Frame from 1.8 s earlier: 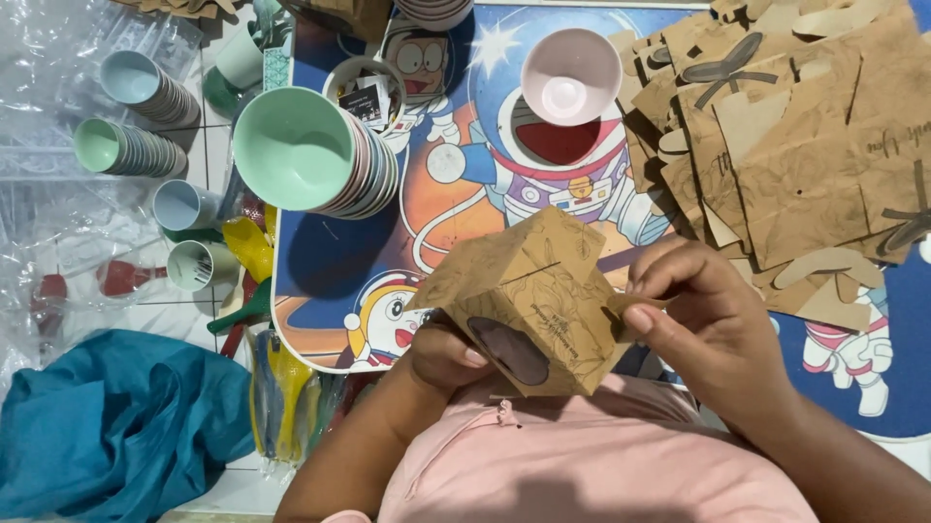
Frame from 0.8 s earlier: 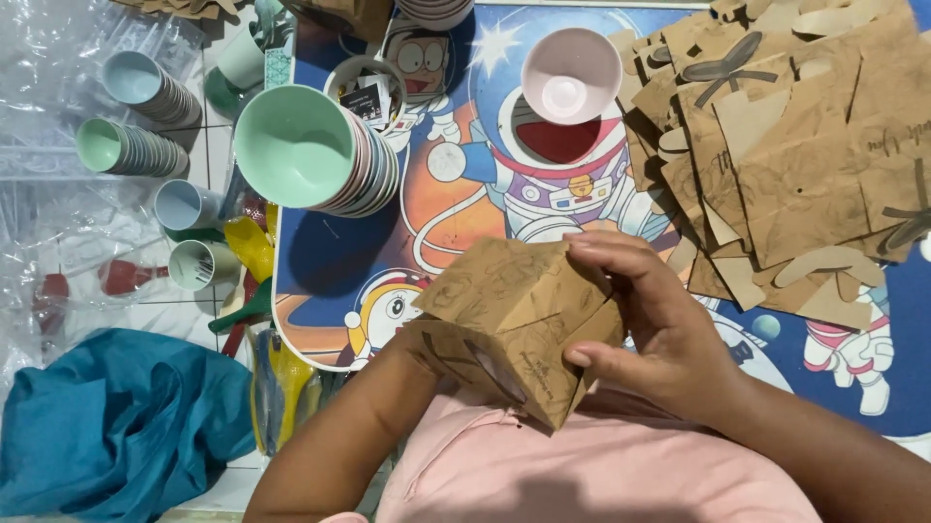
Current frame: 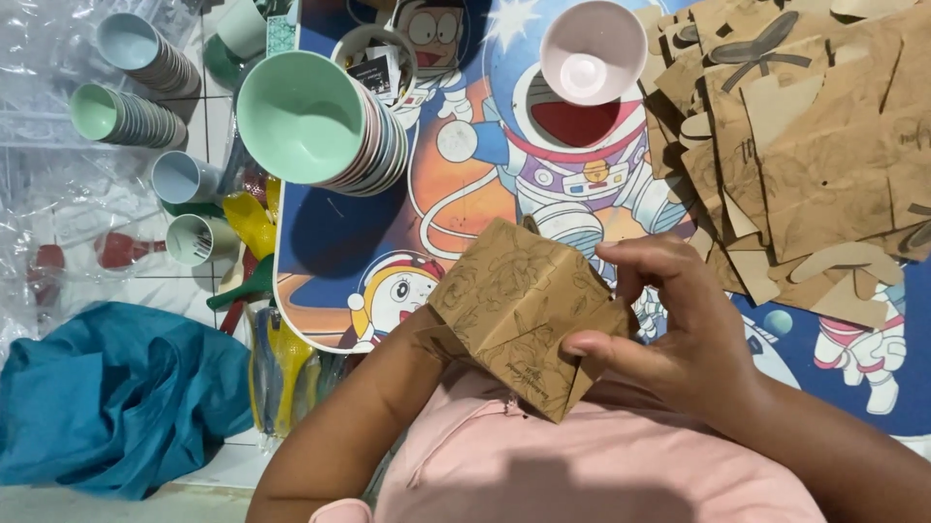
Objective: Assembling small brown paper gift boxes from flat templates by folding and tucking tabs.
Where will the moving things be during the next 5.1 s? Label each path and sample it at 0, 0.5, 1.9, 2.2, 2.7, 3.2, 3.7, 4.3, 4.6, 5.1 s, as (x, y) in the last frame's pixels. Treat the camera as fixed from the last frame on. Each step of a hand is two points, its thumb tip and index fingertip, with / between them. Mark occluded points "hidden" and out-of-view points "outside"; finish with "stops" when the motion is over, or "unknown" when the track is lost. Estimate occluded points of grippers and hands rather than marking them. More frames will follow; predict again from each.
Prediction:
brown paper gift box with floral print: (527, 317) (516, 307) (516, 313) (517, 309) (521, 310) (524, 314) (521, 308) (509, 304) (473, 263) (538, 283)
left hand: (533, 308)/(535, 264) (514, 326)/(518, 289) (511, 313)/(523, 290) (505, 313)/(517, 293) (491, 307)/(504, 293) (484, 296)/(496, 288) (473, 283)/(484, 280) (480, 264)/(488, 268) (481, 259)/(485, 267) (530, 292)/(532, 290)
right hand: (574, 348)/(609, 253) (576, 354)/(608, 300) (586, 347)/(619, 340) (580, 347)/(609, 335) (626, 348)/(628, 293) (594, 360)/(631, 271) (614, 340)/(611, 238) (612, 299)/(601, 277) (629, 290)/(620, 266) (625, 280)/(612, 242)

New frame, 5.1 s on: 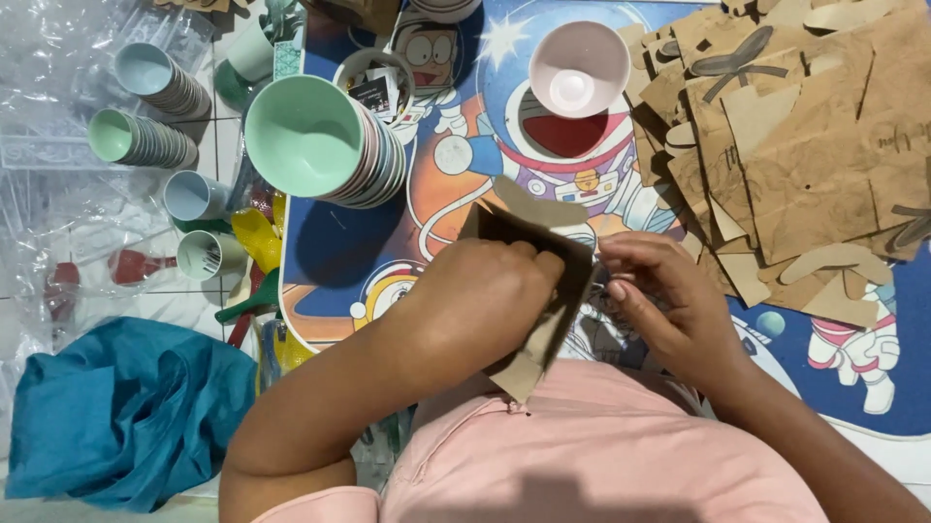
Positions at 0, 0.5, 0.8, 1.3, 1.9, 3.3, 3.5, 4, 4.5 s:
brown paper gift box with floral print: (535, 283) (546, 310) (555, 302) (557, 264) (566, 277) (577, 283) (577, 287) (574, 288) (571, 293)
small pale pink bowl: (579, 70) (579, 70) (579, 70) (579, 70) (579, 70) (579, 70) (579, 70) (605, 219) (553, 286)
left hand: (528, 292)/(530, 290) (481, 385)/(458, 222) (475, 396)/(470, 245) (497, 309)/(472, 217) (534, 332)/(480, 202) (524, 320)/(511, 210) (523, 322)/(513, 213) (523, 317)/(513, 211) (531, 332)/(515, 214)
right hand: (620, 279)/(606, 243) (638, 261)/(613, 233) (632, 279)/(610, 248) (626, 286)/(608, 259) (608, 332)/(612, 271) (763, 214)/(777, 127) (645, 140)/(635, 89) (690, 273)/(657, 265) (558, 330)/(594, 327)

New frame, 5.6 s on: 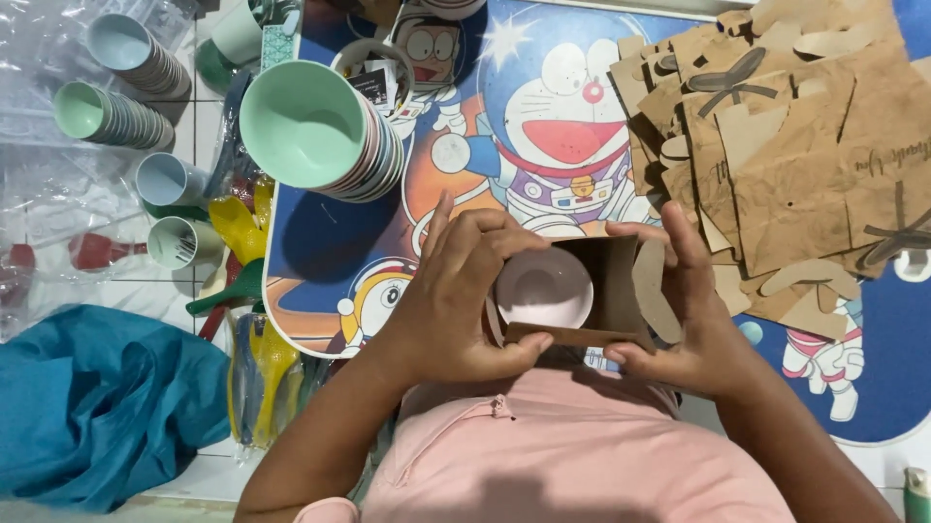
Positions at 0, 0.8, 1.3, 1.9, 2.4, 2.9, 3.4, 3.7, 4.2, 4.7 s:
brown paper gift box with floral print: (579, 291) (584, 288) (559, 285) (562, 288) (554, 294) (562, 286) (560, 289) stops
left hand: (545, 340)/(542, 247) (557, 304)/(572, 284) (550, 319)/(512, 260) (529, 283)/(509, 212) (561, 325)/(542, 247) (533, 317)/(539, 236) (537, 329)/(536, 238) (534, 332)/(543, 263) (525, 310)/(533, 252) (516, 313)/(535, 267)
right hand: (609, 347)/(669, 206) (608, 368)/(655, 212) (593, 361)/(622, 225) (596, 374)/(619, 232) (607, 332)/(604, 267) (605, 311)/(616, 247) (590, 303)/(581, 251) (571, 292)/(589, 264) (573, 296)/(580, 287) (578, 297)/(585, 283)

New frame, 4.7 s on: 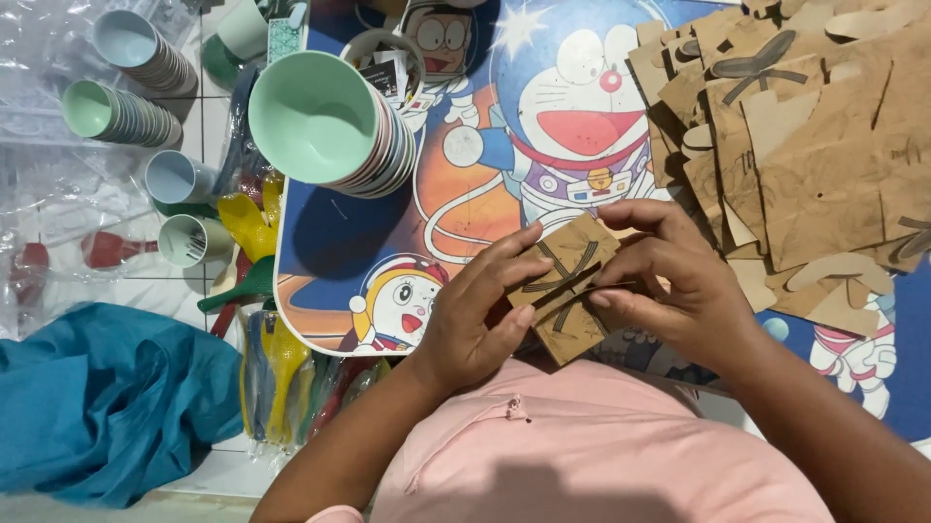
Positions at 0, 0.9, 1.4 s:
left hand: (529, 311)/(549, 264) (551, 313)/(553, 267) (565, 326)/(558, 278)
right hand: (593, 294)/(600, 279) (588, 285)/(596, 226) (587, 274)/(591, 238)

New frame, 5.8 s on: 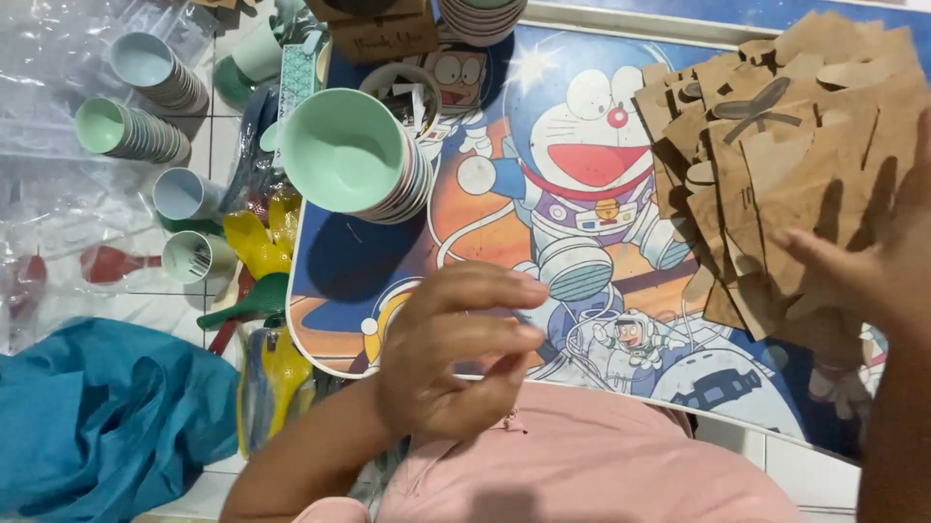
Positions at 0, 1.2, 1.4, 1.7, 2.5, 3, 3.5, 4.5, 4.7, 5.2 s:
brown paper Thank You box template: (829, 182) (884, 169) (780, 211) (640, 269) (649, 308) (605, 313) (603, 336) stops
left hand: (517, 360)/(524, 334) (603, 340)/(622, 319) (585, 321)/(578, 255) (535, 289)/(506, 215) (617, 406)/(573, 243) (571, 369)/(549, 235) (559, 395)/(563, 309) (560, 397)/(577, 335) (567, 396)/(548, 299) (563, 452)/(555, 348)
right hand: (777, 231)/(910, 110) (878, 236)/(876, 160) unknown

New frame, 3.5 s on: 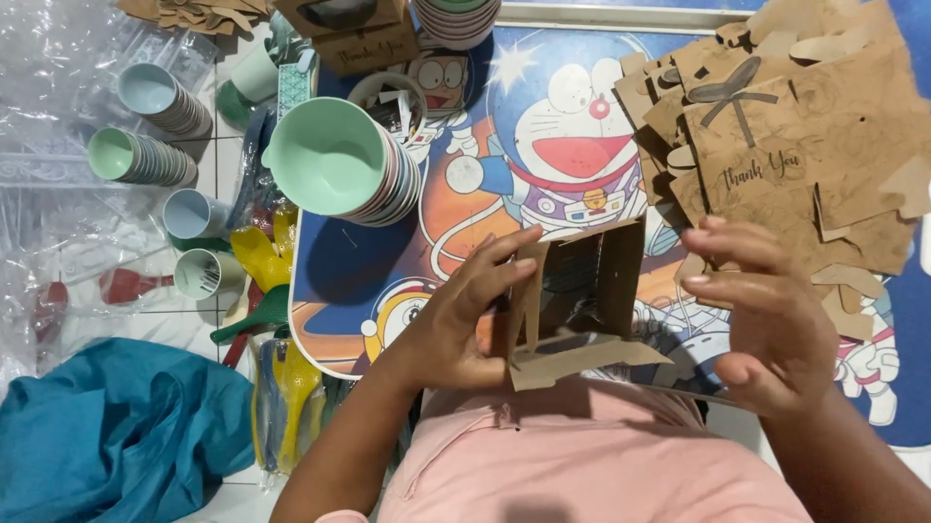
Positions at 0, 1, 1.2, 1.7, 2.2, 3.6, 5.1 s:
brown paper Thank You box template: (577, 302) (589, 304) (588, 297) (581, 298) (568, 297) (576, 278) (584, 287)
left hand: (538, 365)/(533, 272) (541, 368)/(550, 299) (547, 366)/(517, 262) (535, 411)/(516, 300) (533, 347)/(488, 271) (556, 334)/(479, 207) (542, 365)/(526, 225)
right hand: (726, 367)/(689, 295) (654, 360)/(631, 269) (643, 337)/(629, 267) (636, 347)/(626, 275) (627, 333)/(630, 282) (636, 342)/(638, 291) (636, 337)/(631, 249)

